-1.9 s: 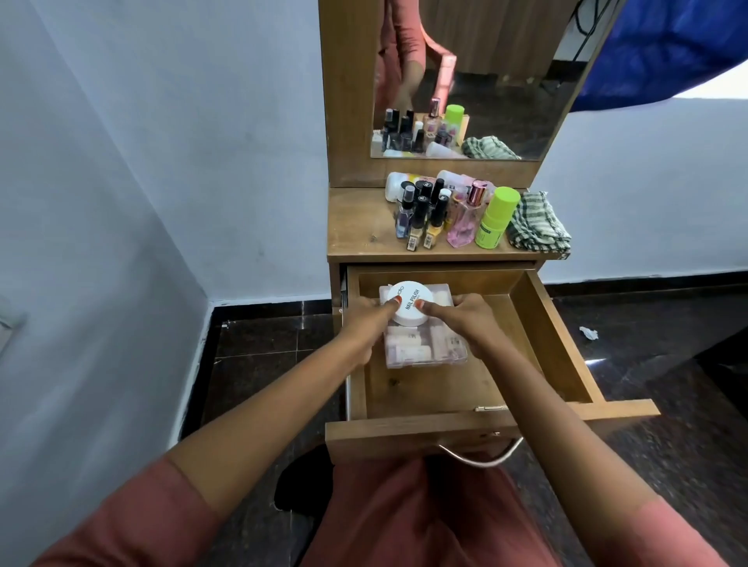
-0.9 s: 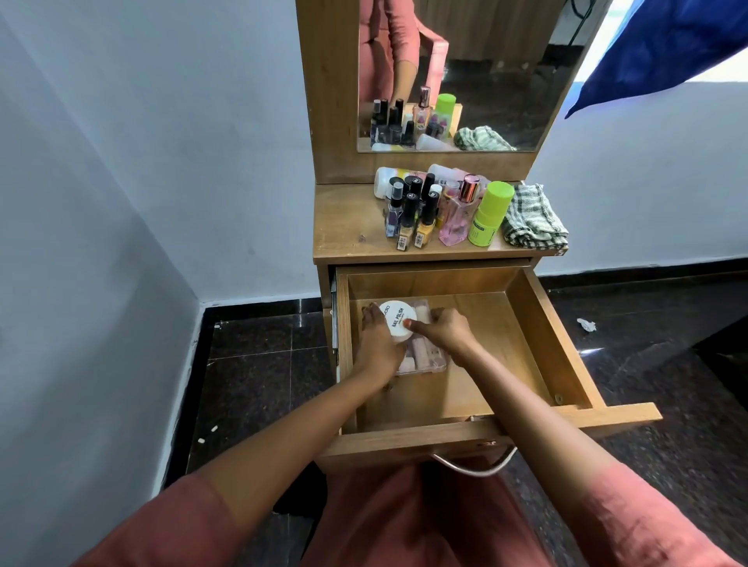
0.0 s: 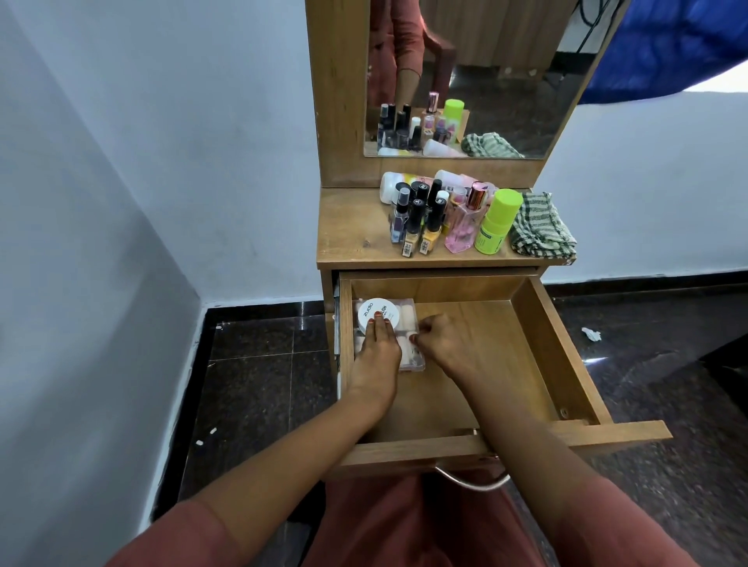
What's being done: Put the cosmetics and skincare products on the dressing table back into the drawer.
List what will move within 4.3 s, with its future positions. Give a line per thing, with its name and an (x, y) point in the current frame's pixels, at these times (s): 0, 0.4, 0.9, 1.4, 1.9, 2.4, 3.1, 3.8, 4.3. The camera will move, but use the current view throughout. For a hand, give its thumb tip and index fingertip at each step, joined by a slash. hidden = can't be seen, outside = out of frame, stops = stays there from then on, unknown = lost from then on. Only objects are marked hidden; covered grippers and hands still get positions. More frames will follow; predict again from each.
pink perfume bottle: (465, 220) (465, 220) (465, 220) (465, 220) (465, 220) (478, 246) (498, 287) (495, 291) (488, 297)
lime green bottle: (498, 221) (498, 221) (498, 221) (498, 221) (498, 221) (501, 220) (521, 291) stops
left hand: (374, 351)/(383, 306) (375, 337)/(383, 317) (370, 321)/(374, 303) (373, 322)/(381, 301) (468, 224)/(473, 187) (475, 217)/(477, 181) (510, 288)/(497, 287) (488, 300)/(488, 286) (471, 302)/(474, 301)
right hand: (416, 338)/(418, 342) (403, 329)/(403, 309) (398, 321)/(387, 316) (398, 319)/(391, 310) (496, 222)/(509, 204) (485, 227)/(512, 196) (510, 301)/(525, 263) (521, 306)/(538, 278) (517, 316)/(535, 292)

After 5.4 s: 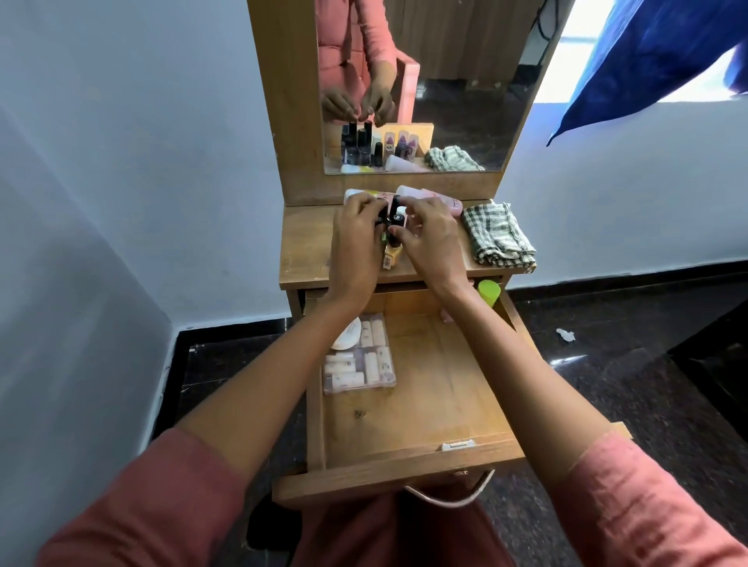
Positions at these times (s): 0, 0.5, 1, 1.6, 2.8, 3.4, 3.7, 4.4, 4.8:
beige nail polish: hidden (385, 251) (423, 300) (429, 313) stops
orange-yellow nail polish: (393, 246) (399, 252) (438, 298) (441, 311) stops
lavender nail polish: hidden hidden hidden hidden (365, 238) (369, 247) (384, 268) (406, 313) (407, 312)
lime green nail polish: hidden hidden (380, 230) (380, 230) (380, 230) (386, 244) (401, 265) (419, 314) (417, 314)
left hand: (374, 222)/(378, 193) (381, 232)/(391, 215) (424, 282)/(429, 268) (429, 302)/(435, 291) (361, 215)/(362, 186) (366, 220)/(370, 202) (383, 239)/(389, 223) (405, 299)/(410, 289) (403, 300)/(410, 292)
right hand: (392, 225)/(398, 196) (403, 235)/(400, 217) (447, 285)/(443, 272) (453, 299)/(444, 287) (390, 217)/(381, 187) (399, 220)/(389, 212) (413, 237)/(404, 224) (431, 298)/(421, 287) (427, 296)/(419, 289)

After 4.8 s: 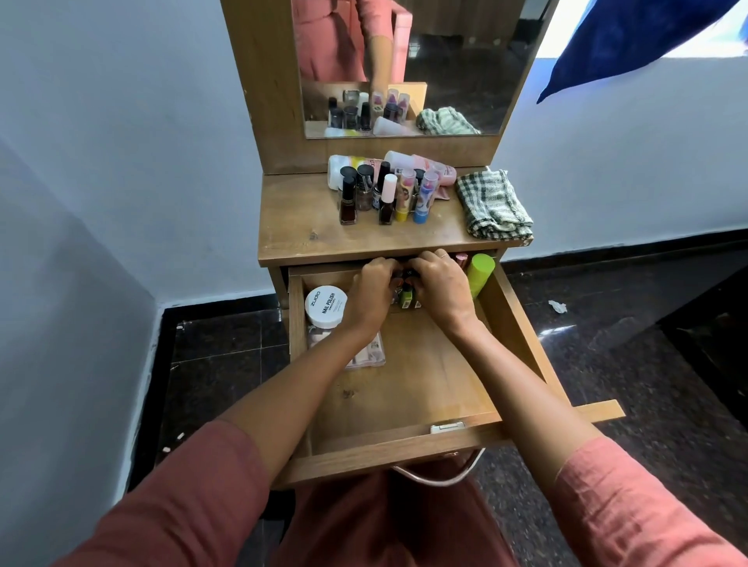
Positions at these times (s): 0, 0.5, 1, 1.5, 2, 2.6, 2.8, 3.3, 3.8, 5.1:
dark red nail polish with black cap: (348, 201) (348, 201) (348, 201) (351, 198) (354, 206) (378, 277) (383, 288) (386, 294) (383, 297) (384, 301)
dark nail polish with pale pink cap: (387, 199) (387, 199) (387, 199) (386, 199) (383, 208) (405, 283) (403, 302) (392, 307) (394, 309) (395, 314)
left hand: (393, 276)/(400, 268) (393, 277)/(402, 262) (382, 243)/(388, 231) (340, 187)/(351, 157) (349, 194)/(356, 178) (380, 261)/(386, 248) (379, 277)/(386, 266) (383, 279)/(389, 266) (383, 281)/(389, 268) (382, 298)/(389, 284)
right hand: (418, 272)/(409, 264) (422, 274)/(410, 265) (413, 234)/(407, 227) (400, 186)/(385, 166) (399, 192)/(382, 180) (419, 271)/(403, 257) (418, 292)/(401, 280) (400, 303)/(390, 292) (399, 306)/(390, 292) (399, 309)/(397, 297)

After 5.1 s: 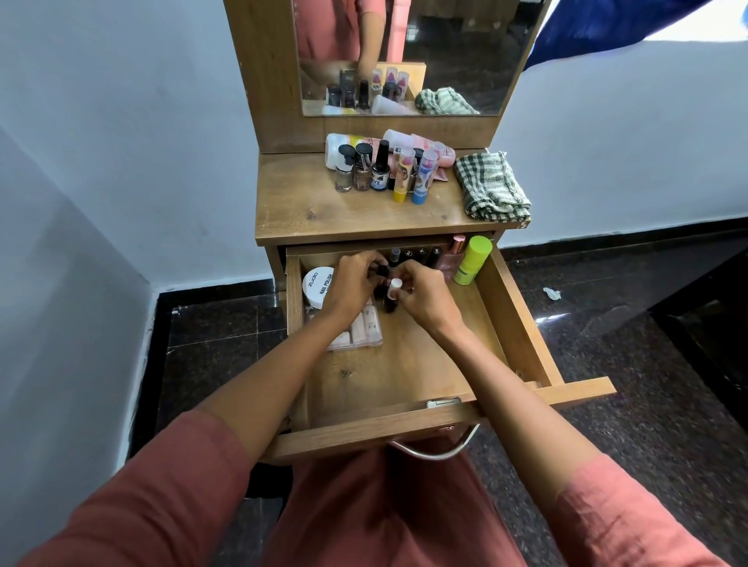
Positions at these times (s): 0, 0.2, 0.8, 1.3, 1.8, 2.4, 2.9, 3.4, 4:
yellow lip balm: (403, 175) (403, 175) (403, 175) (403, 175) (403, 175) (409, 178) (441, 239) hidden hidden
blue lip balm: (424, 177) (424, 177) (424, 177) (424, 177) (424, 177) (423, 183) (458, 236) (485, 276) (483, 278)
left hand: (380, 279)/(387, 265) (381, 280)/(385, 263) (375, 281)/(380, 285) (362, 280)/(376, 271) (395, 184)/(401, 173) (407, 162)/(413, 154) (449, 213)/(449, 200) (478, 270)/(476, 263) (477, 275)/(476, 262)
right hand: (396, 290)/(394, 278) (393, 295)/(397, 290) (385, 298)/(389, 284) (387, 300)/(393, 286) (428, 189)/(429, 174) (429, 169)/(428, 160) (465, 226)/(466, 205) (500, 270)/(490, 263) (497, 274)/(494, 265)

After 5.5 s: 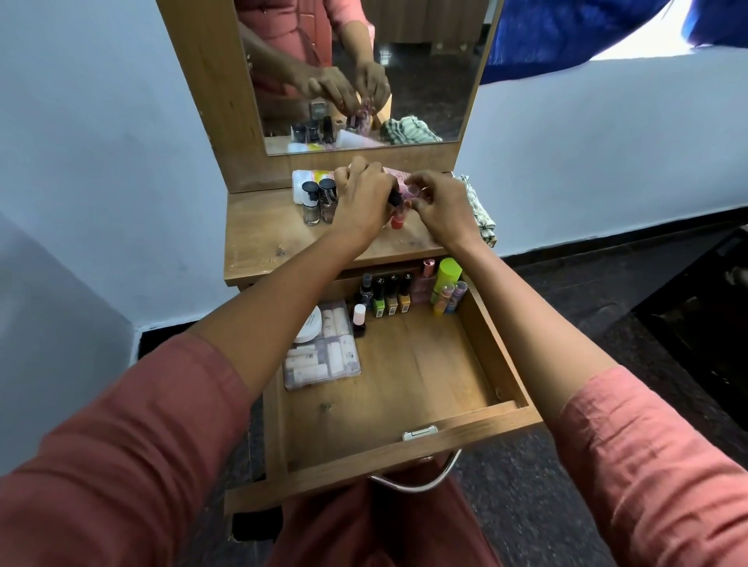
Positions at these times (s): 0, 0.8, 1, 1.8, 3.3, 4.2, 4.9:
gold glitter nail polish: (394, 202) (423, 292) (422, 296) stops
red lip balm: (401, 210) (435, 290) (433, 296) (434, 301) hidden hidden hidden
silver glitter nail polish: (311, 205) (311, 205) (311, 205) (311, 205) (311, 203) (398, 298) (399, 309)
bronze glitter nail polish: (328, 202) (328, 202) (328, 202) (328, 202) (326, 204) (416, 294) (413, 308)
left hand: (392, 197)/(391, 191) (427, 294)/(428, 283) (424, 297)/(425, 286) (418, 294)/(420, 289) (302, 198)/(313, 186) (399, 290)/(399, 276) (393, 305)/(398, 295)
right hand: (415, 200)/(409, 184) (441, 284)/(433, 279) (440, 293)/(434, 287) (439, 289)/(433, 283) (328, 199)/(323, 184) (421, 281)/(406, 267) (418, 301)/(408, 289)

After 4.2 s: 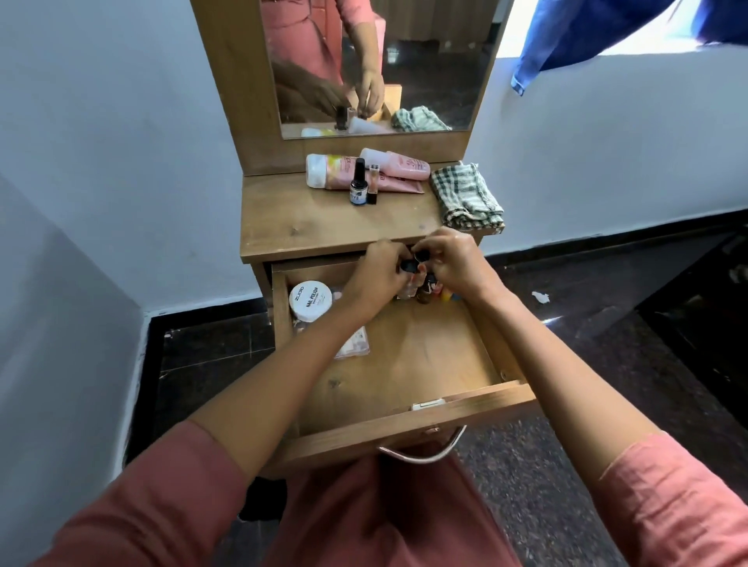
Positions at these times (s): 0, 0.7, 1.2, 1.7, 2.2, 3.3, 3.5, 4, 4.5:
silver glitter nail polish: (408, 279) (408, 292) (406, 289) (402, 295) stops
bronze glitter nail polish: (425, 276) (422, 291) stops
black top coat bottle with white label: (359, 184) (359, 184) (359, 184) (359, 184) (365, 186) (386, 291) (384, 295) (383, 297) (380, 286)
nude lipstick with black base: (373, 185) (373, 185) (373, 185) (373, 185) (376, 191) (401, 300) (398, 304) (393, 307) (372, 315)
left hand: (410, 272)/(409, 259) (403, 287)/(407, 278) (402, 284)/(406, 272) (343, 168)/(359, 142) (352, 172)/(368, 173) (387, 279)/(392, 268) (382, 283)/(390, 273) (382, 282)/(389, 271) (371, 271)/(387, 268)
right hand: (431, 263)/(416, 250) (427, 284)/(416, 273) (421, 282)/(413, 265) (386, 177)/(384, 151) (385, 178)/(379, 168) (411, 292)/(401, 277) (405, 298)/(394, 285) (405, 302)/(392, 287) (382, 310)/(371, 300)

